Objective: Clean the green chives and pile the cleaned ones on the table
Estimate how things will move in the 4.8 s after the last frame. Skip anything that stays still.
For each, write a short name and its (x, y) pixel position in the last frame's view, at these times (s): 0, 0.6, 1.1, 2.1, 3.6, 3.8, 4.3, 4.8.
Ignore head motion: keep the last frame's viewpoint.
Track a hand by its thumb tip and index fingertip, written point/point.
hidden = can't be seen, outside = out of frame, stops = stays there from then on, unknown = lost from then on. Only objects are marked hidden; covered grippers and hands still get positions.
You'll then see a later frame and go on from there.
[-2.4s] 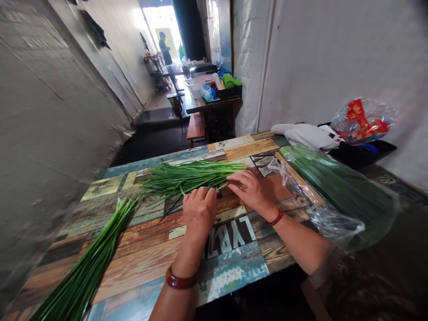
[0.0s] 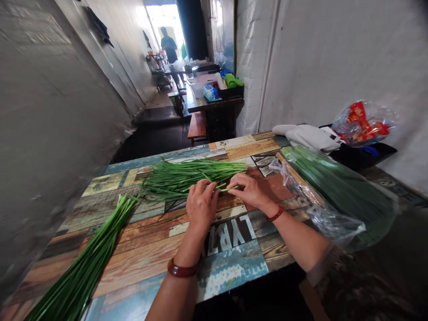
small bunch of green chives: (183, 200) (181, 202) (181, 211) (182, 216) (178, 209) (178, 210) stops
left hand: (217, 190)/(216, 184) (215, 192)/(215, 191) (222, 193)/(218, 195) (221, 195)/(217, 200) (213, 191)/(217, 183) (217, 193)/(222, 186) (216, 192)/(218, 195) (218, 193)/(218, 199)
right hand: (228, 189)/(229, 191) (231, 187)/(229, 186) (230, 187)/(227, 187) (239, 173)/(239, 178) (233, 181)/(231, 183) (229, 187)/(227, 189) stops

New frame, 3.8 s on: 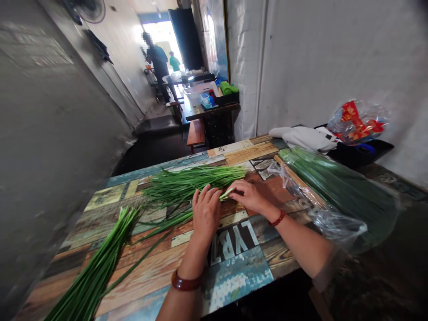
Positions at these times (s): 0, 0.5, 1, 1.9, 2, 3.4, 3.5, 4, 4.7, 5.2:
left hand: (218, 200)/(222, 193) (217, 199)/(219, 202) (219, 200)/(219, 206) (218, 198)/(220, 198) (218, 199)/(220, 197) (213, 202)/(214, 201) (213, 202)/(215, 203) (219, 204)/(218, 206) (210, 196)/(213, 192) (218, 198)/(220, 198)
right hand: (229, 194)/(228, 196) (230, 191)/(227, 193) (228, 192)/(227, 195) (231, 189)/(229, 192) (230, 190)/(229, 194) (227, 201)/(218, 183) (226, 202)/(216, 186) (244, 179)/(238, 175) (234, 184)/(233, 187) (230, 189)/(228, 192)

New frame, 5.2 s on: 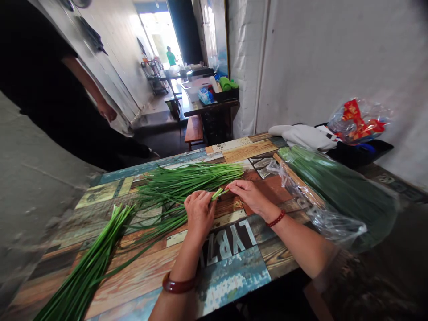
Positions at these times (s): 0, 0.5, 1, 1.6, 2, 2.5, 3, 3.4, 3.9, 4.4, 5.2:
left hand: (215, 197)/(217, 197) (217, 198)/(217, 203) (216, 198)/(216, 201) (219, 203)/(220, 204) (211, 200)/(210, 202) (216, 203)/(216, 200) (211, 199)/(216, 192) (217, 197)/(219, 202) (218, 198)/(218, 206) (214, 198)/(216, 201) (211, 204)/(218, 199)
right hand: (228, 188)/(225, 191) (226, 191)/(225, 193) (237, 176)/(235, 182) (227, 190)/(225, 194) (243, 175)/(239, 174) (242, 179)/(241, 179) (226, 196)/(226, 197) (230, 184)/(231, 188) (224, 197)/(221, 186) (243, 180)/(237, 180) (224, 197)/(224, 198)

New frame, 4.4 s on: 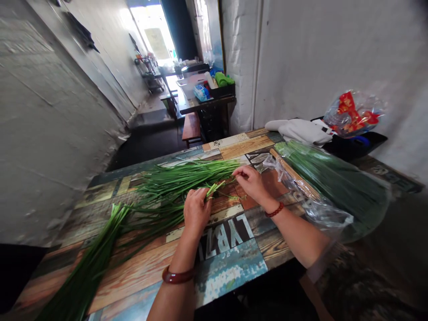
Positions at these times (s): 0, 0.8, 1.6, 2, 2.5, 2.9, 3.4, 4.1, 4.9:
right hand: (239, 175)/(234, 176) (220, 192)/(221, 193) (235, 175)/(231, 176) (221, 192)/(219, 192) (230, 177)/(227, 183) (224, 191)/(222, 189) (240, 168)/(237, 169) (227, 189)/(223, 190) (231, 177)/(231, 180)

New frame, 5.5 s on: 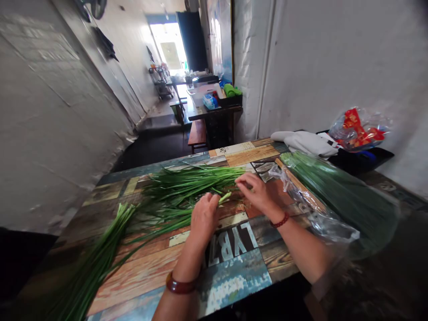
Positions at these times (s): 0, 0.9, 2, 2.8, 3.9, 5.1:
left hand: (214, 206)/(219, 203) (209, 203)/(214, 198) (216, 204)/(220, 192) (215, 207)/(222, 200) stops
right hand: (239, 185)/(237, 185) (240, 198)/(241, 196) (234, 200)/(231, 202) (234, 196)/(231, 198) (235, 192)/(229, 190) (238, 183)/(237, 189)

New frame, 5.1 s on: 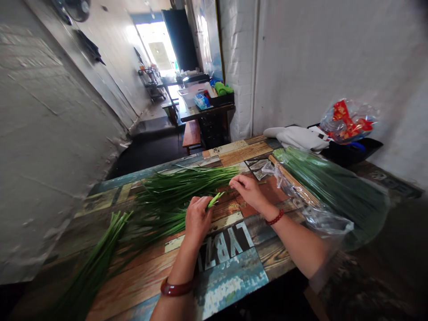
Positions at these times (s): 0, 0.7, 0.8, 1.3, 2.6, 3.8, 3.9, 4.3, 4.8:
left hand: (210, 205)/(215, 204) (211, 210)/(216, 207) (210, 209)/(215, 206) (210, 212)/(216, 203) (210, 212)/(217, 196) (209, 208)/(218, 199) (209, 208)/(219, 197) (211, 207)/(219, 194) (210, 208)/(218, 200)
right hand: (231, 184)/(230, 190) (230, 184)/(229, 189) (234, 180)/(230, 180) (236, 182)/(234, 181) (226, 204)/(226, 206) (220, 205)/(219, 204) (220, 204)/(219, 204) (220, 205)/(220, 204) (226, 198)/(224, 201)

